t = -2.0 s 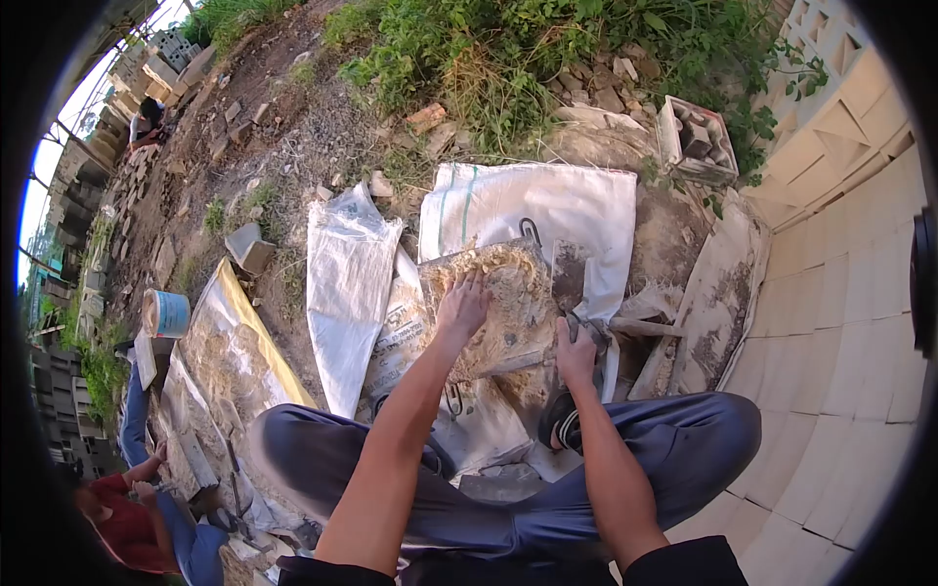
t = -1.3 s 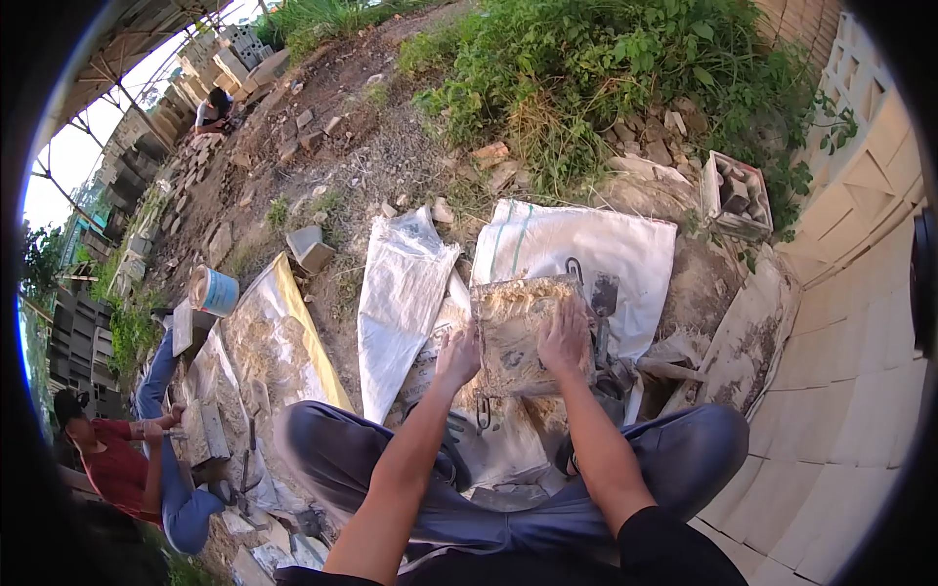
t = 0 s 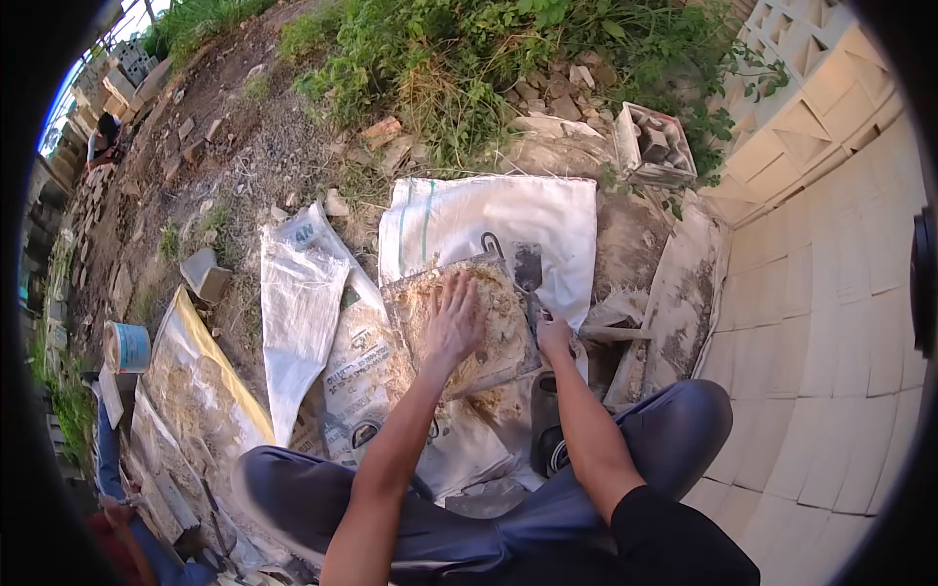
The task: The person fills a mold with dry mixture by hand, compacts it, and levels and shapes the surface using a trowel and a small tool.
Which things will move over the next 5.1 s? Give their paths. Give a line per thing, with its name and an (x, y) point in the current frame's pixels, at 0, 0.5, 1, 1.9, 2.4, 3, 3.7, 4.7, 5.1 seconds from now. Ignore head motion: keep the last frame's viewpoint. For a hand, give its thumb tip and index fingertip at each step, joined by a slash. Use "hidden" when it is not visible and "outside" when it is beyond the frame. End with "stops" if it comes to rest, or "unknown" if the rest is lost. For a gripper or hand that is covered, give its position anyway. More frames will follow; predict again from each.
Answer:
square-tipped steel trowel: (531, 283) (550, 280) (521, 283) (246, 434) (236, 416) (213, 407) (181, 362) (185, 412) (200, 409)
flat plate tamper with bent metal handle: hidden hidden (201, 454) (201, 454) (201, 454) (210, 466) (258, 523) stops
left hand: (480, 311)/(466, 278) (482, 311)/(465, 278) (347, 421)/(352, 427) (283, 533)/(283, 541) (290, 543)/(287, 549) (208, 462)/(201, 460) (209, 467)/(204, 477) (193, 463)/(190, 467) (202, 471)/(203, 466)
right hand: (536, 313)/(543, 310) (552, 313)/(556, 313) (529, 334)/(551, 312) (253, 444)/(253, 431) (243, 433)/(245, 421) (219, 420)/(220, 408) (188, 378)/(189, 364) (188, 415)/(184, 407) (205, 400)/(199, 395)

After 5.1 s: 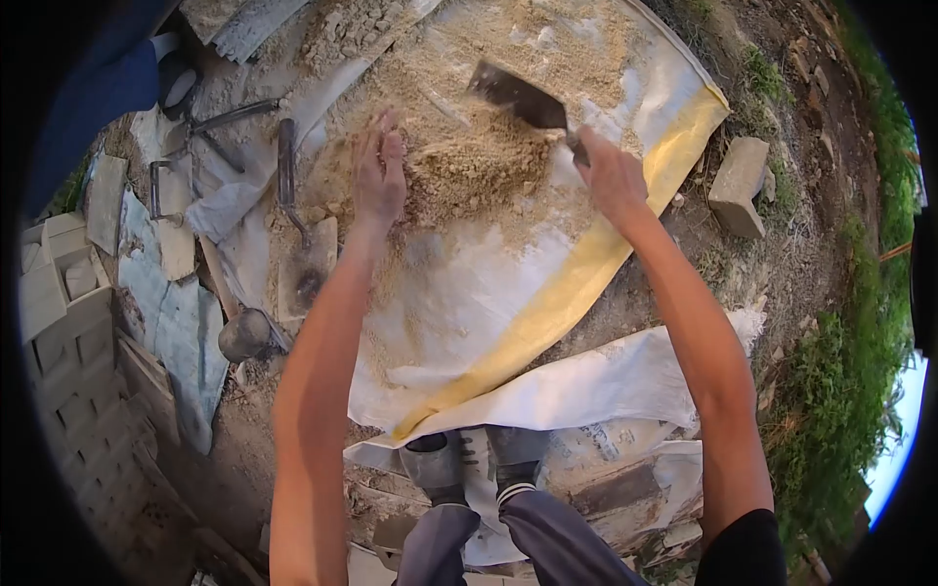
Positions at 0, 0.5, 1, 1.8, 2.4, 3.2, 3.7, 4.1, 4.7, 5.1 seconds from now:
square-tipped steel trowel: (531, 105) (541, 169) (479, 274) (655, 534) (622, 556) (604, 515) (611, 329) (659, 114) (542, 179) (536, 233)
left hand: (395, 136)/(399, 114) (442, 156)/(449, 135) (416, 225)/(427, 193) (708, 535)/(715, 509) (652, 537)/(661, 521) (583, 467)/(591, 451) (413, 352)/(388, 315) (425, 123)/(392, 98) (429, 232)/(420, 201) (449, 205)/(450, 180)
right hand: (573, 160)/(583, 143) (541, 231)/(557, 213) (479, 320)/(498, 293) (633, 557)/(639, 550) (608, 565)/(617, 561) (571, 542)/(569, 536) (574, 384)/(595, 373) (644, 152)/(663, 153) (569, 246)/(581, 223) (518, 287)/(538, 273)

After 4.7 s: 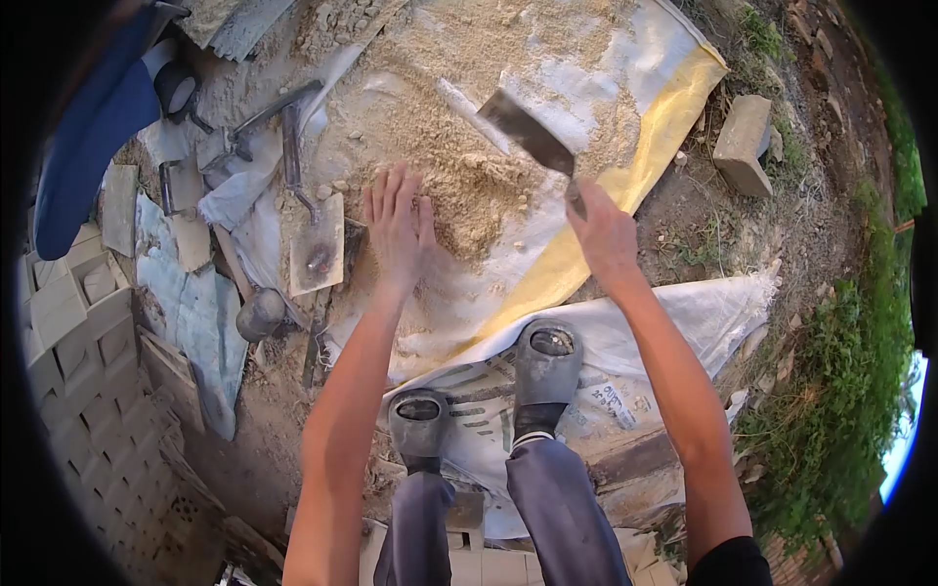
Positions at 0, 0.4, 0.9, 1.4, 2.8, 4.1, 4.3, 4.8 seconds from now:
square-tipped steel trowel: (536, 141) (536, 194) (467, 93) (496, 190) (621, 535) (588, 464) (574, 437) (519, 294)
left hand: (430, 199)/(420, 170) (447, 171)/(448, 148) (405, 135)/(398, 108) (434, 223)/(426, 193) (674, 518)/(676, 495) (564, 477)/(561, 474) (526, 435)/(523, 419) (374, 319)/(371, 305)
right hand: (569, 205)/(579, 181) (521, 248)/(540, 234) (521, 135)/(524, 112) (524, 251)/(529, 222) (617, 540)/(613, 539) (554, 499)/(557, 491) (545, 476)/(553, 463) (500, 353)/(524, 339)

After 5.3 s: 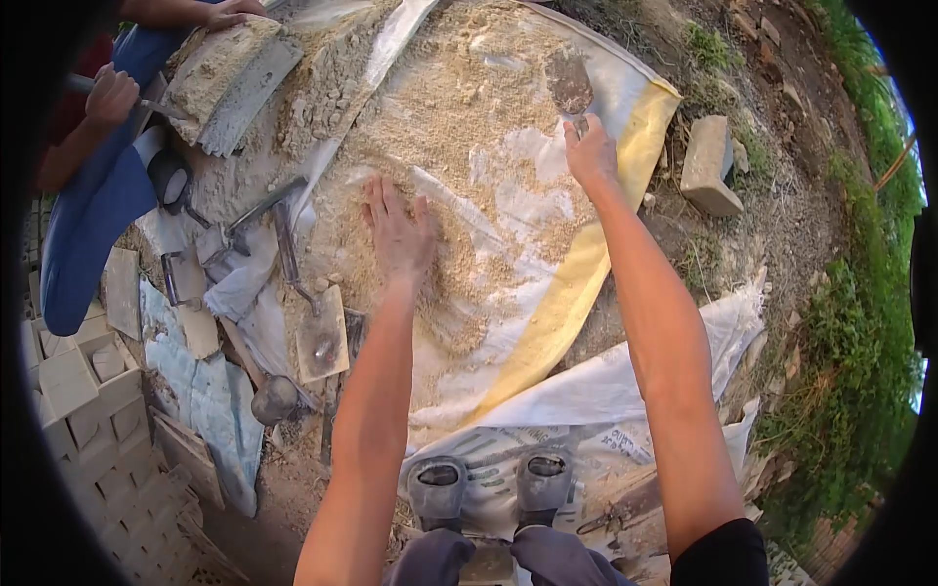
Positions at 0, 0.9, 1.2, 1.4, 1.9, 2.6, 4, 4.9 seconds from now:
square metal block mold: (633, 510) (633, 510) (633, 510) (633, 510) (633, 510) (633, 510) (667, 530) (659, 506)
square-tipped steel trowel: (572, 91) (462, 200) (463, 197) (468, 248) (562, 342) (723, 515) (637, 406) (637, 406)
left hand: (421, 195)/(382, 173) (364, 242)/(371, 225) (406, 259)/(403, 232) (427, 301)/(416, 269) (538, 390)/(528, 324) (731, 509)/(738, 484) (706, 541)/(705, 532) (667, 546)/(685, 536)
right hand: (568, 117)/(586, 113) (502, 255)/(513, 237) (495, 252)/(504, 232) (491, 306)/(499, 289) (571, 428)/(585, 409) (708, 555)/(700, 553) (669, 569)/(673, 562) (671, 546)/(666, 545)

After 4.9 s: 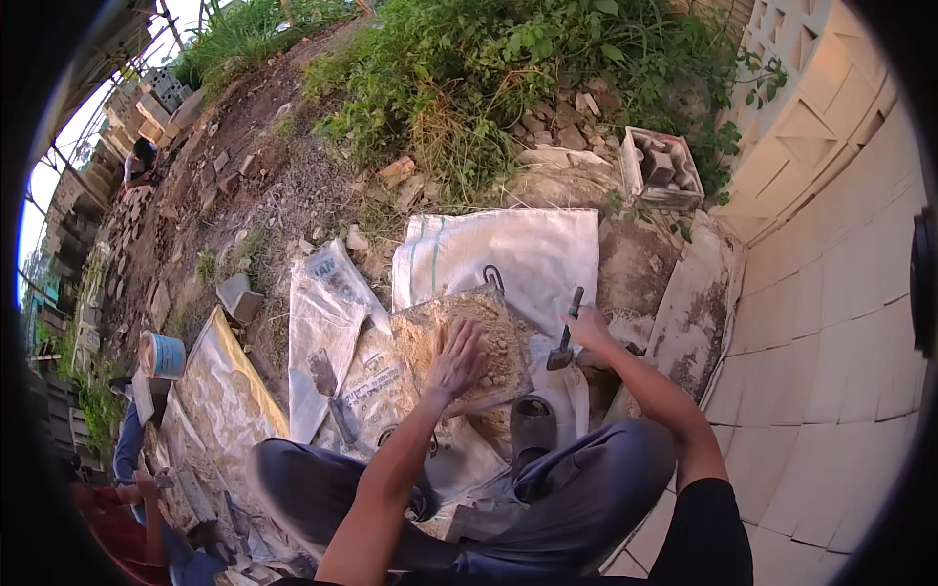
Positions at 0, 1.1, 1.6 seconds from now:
small metal tamping tool with green handle: (563, 349) (523, 341) (510, 367)
left hand: (482, 354)/(479, 328) (501, 361)/(503, 343) (472, 370)/(461, 345)
right hand: (561, 315)/(573, 316) (522, 378)/(525, 388) (524, 396)/(524, 412)

